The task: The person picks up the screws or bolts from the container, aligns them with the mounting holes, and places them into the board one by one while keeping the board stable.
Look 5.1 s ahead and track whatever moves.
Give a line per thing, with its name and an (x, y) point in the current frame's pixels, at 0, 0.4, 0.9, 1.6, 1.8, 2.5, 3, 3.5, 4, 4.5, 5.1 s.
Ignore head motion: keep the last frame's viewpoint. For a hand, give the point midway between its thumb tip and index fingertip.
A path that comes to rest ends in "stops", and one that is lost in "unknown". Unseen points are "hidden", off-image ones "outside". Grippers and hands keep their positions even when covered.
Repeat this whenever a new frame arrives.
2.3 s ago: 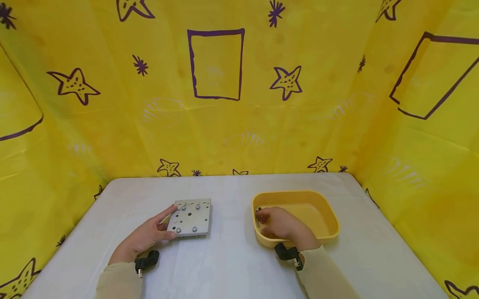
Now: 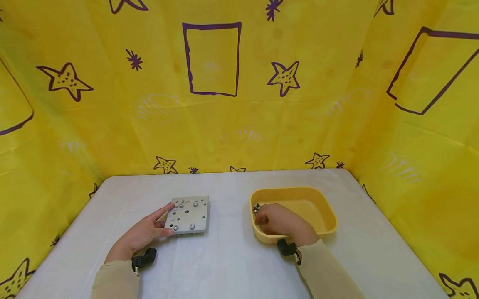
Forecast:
silver screw: hidden (258, 217) (265, 195) (204, 210) (203, 213) stops
right hand: (256, 228) (258, 227) (258, 192) (199, 211) (197, 213) (200, 212) (251, 185) (255, 216) (256, 217) stops

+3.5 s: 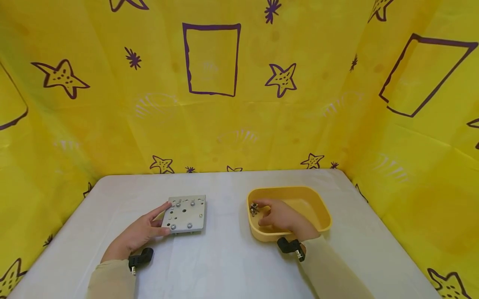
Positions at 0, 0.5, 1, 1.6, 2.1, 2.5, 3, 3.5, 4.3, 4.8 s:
silver screw: hidden hidden hidden hidden (267, 208) (268, 191) (246, 178) (206, 195) (201, 197) (200, 199)
right hand: (253, 214) (254, 216) (254, 218) (254, 219) (260, 209) (263, 192) (240, 175) (201, 192) (198, 198) (198, 198)

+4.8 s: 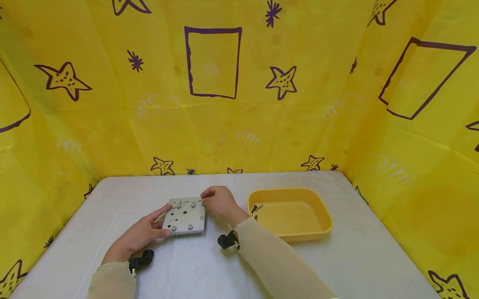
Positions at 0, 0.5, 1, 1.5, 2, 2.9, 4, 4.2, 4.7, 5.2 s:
silver screw: hidden hidden hidden hidden hidden hidden (263, 215) (264, 216) (266, 197) (264, 177)
right hand: (199, 200) (231, 179) (260, 200) (254, 213) (256, 214) (258, 216) (261, 218) (261, 219) (261, 203) (260, 175)

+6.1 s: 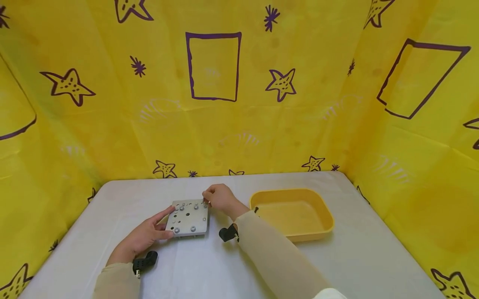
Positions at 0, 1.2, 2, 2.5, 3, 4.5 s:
silver screw: hidden hidden hidden hidden (258, 220) (223, 182)
right hand: (200, 198) (234, 167) (258, 215) (257, 226) (258, 226) (218, 180)

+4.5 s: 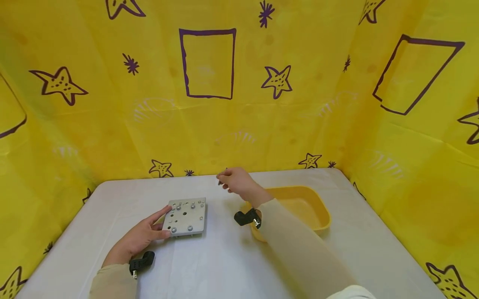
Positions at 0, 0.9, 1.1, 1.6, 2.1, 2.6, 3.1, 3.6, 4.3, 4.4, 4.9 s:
silver screw: (219, 181) (188, 200) (187, 199) (186, 200) stops
black screw: (253, 208) (253, 208) (253, 208) (253, 208) (253, 208) (253, 208) (253, 208) (254, 209) (261, 205) (262, 205) (266, 202)
right hand: (214, 179) (183, 197) (182, 199) (181, 199) (217, 167) (256, 190) (249, 214) (251, 215) (259, 215) (259, 214) (261, 202)

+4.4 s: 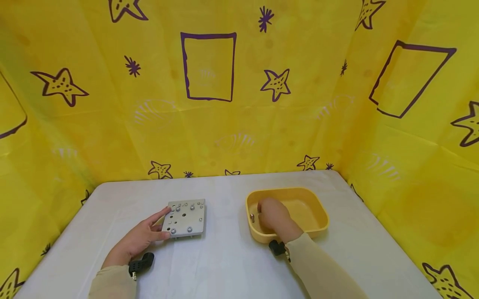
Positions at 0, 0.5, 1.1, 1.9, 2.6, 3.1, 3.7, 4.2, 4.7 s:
black screw: (261, 206) (265, 203) (239, 196) (179, 216) (176, 220) stops
right hand: (258, 215) (260, 203) (234, 196) (174, 212) (171, 218) (170, 219) (171, 214) (221, 181) (263, 194)

